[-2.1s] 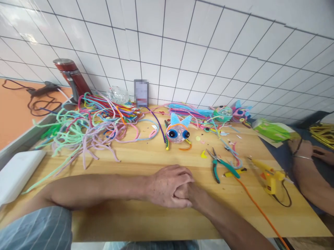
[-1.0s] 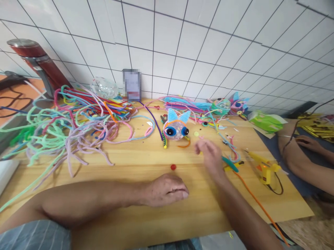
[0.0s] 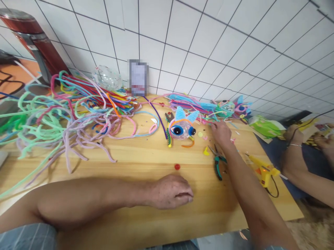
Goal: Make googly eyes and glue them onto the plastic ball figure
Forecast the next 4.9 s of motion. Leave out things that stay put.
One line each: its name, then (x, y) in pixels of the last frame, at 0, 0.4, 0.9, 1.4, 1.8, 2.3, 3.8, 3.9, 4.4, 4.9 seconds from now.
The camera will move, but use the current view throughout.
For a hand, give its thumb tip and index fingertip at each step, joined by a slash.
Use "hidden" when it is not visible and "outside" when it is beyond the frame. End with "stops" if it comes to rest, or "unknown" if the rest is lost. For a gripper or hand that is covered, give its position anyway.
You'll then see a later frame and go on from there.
left hand: (192, 201)/(190, 202) (192, 201)/(191, 202) (193, 201)/(191, 202) (191, 204)/(192, 202) (191, 203)/(192, 201) (190, 202)/(191, 200) (190, 202)/(190, 201) (190, 201)/(190, 201) (191, 201)/(189, 201) (188, 202)/(197, 192)

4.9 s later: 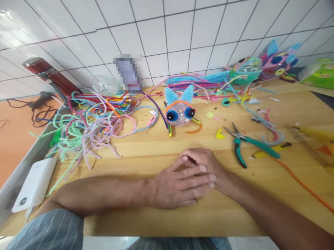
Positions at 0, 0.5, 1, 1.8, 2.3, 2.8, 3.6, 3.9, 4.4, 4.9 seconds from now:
left hand: (196, 195)/(208, 184) (193, 189)/(206, 175) (194, 188)/(203, 181) (194, 187)/(200, 182) (193, 186)/(200, 182) (194, 187)/(200, 183) (196, 227)/(197, 216) (195, 224)/(198, 214) (194, 224)/(196, 217) (190, 214)/(191, 216)
right hand: (183, 160)/(185, 166) (190, 160)/(190, 162) (186, 158)/(186, 160) (187, 157)/(184, 158) (188, 158)/(185, 158) (188, 158)/(185, 158) (197, 143)/(195, 145) (196, 143)/(195, 147) (196, 142)/(196, 146) (196, 143)/(198, 144)

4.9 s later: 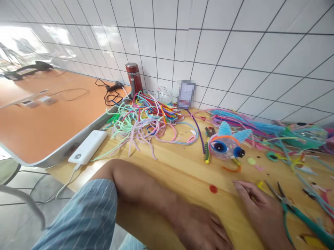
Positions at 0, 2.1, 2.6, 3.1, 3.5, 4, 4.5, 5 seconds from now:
pale pink pipe cleaner: hidden hidden hidden hidden hidden hidden (156, 151) (196, 177)

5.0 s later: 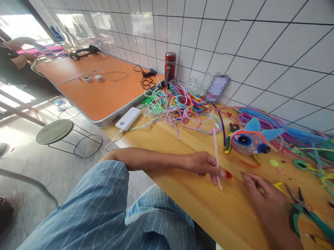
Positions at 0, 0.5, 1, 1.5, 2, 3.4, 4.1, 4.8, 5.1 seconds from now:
pale pink pipe cleaner: (217, 157) (200, 126) hidden hidden hidden hidden hidden hidden hidden
pale pink pipe cleaner: hidden hidden hidden hidden hidden (174, 121) (192, 159) (232, 167) (231, 177)
left hand: (230, 178)/(217, 180) (214, 132)/(204, 140) (173, 118)/(173, 120) (185, 124)/(186, 126) (175, 120)/(179, 121) (186, 111)/(185, 113) (228, 161)/(222, 162) (213, 147)/(211, 150) (212, 150)/(210, 152)
right hand: (244, 176)/(242, 176) (244, 176)/(243, 177) (243, 174)/(242, 177) (242, 174)/(241, 176) (243, 175)/(242, 177) (243, 174)/(242, 175) (233, 170)/(231, 181) (257, 195)/(251, 201) (256, 215)/(247, 215)

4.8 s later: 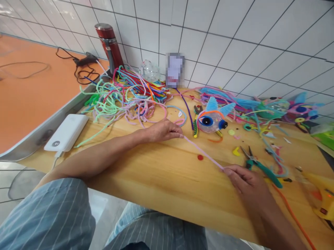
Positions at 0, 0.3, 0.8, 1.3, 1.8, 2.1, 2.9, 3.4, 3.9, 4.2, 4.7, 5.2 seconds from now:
pale pink pipe cleaner: (201, 151) (202, 161) (212, 169) (219, 174) (226, 186) (220, 196) (197, 165) (201, 159) (196, 164) (192, 168) (199, 151) (199, 148)
left hand: (181, 137)/(181, 139) (181, 141)/(180, 143) (185, 154)/(183, 155) (184, 149)/(184, 151) (190, 168)/(188, 169) (192, 172)/(187, 174) (197, 168)/(190, 169) (195, 153)/(189, 159) (191, 169)/(188, 167) (187, 176)/(186, 172) (197, 149)/(190, 150) (196, 145)/(190, 147)
right hand: (224, 169)/(221, 175) (225, 188)/(219, 189) (248, 190)/(243, 193) (261, 202)/(258, 213) (267, 208)/(268, 222) (261, 196)/(256, 185) (203, 167)/(199, 170) (211, 163)/(206, 166) (204, 163)/(199, 164) (201, 164)/(196, 168) (206, 155)/(203, 160) (202, 153)/(201, 156)

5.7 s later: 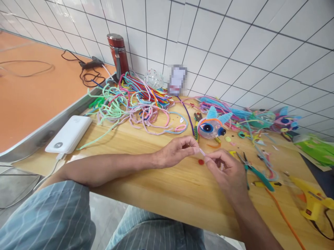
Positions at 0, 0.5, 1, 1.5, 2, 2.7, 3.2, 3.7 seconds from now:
pale pink pipe cleaner: (202, 153) (200, 153) (197, 157) (198, 149) (195, 153) (199, 152) (194, 157) (196, 147)
left hand: (201, 151)/(195, 153) (198, 147)/(195, 148) (195, 158)/(190, 157) (201, 143)/(195, 150) (195, 151)/(191, 152) (197, 150)/(193, 149) (194, 156)/(189, 158) (200, 139)/(194, 149)
right hand: (205, 157)/(205, 163) (205, 157)/(204, 162) (205, 158)/(203, 163) (200, 154)/(200, 160) (200, 157)/(200, 162) (201, 155)/(201, 160) (199, 158)/(199, 164) (197, 150)/(197, 155)

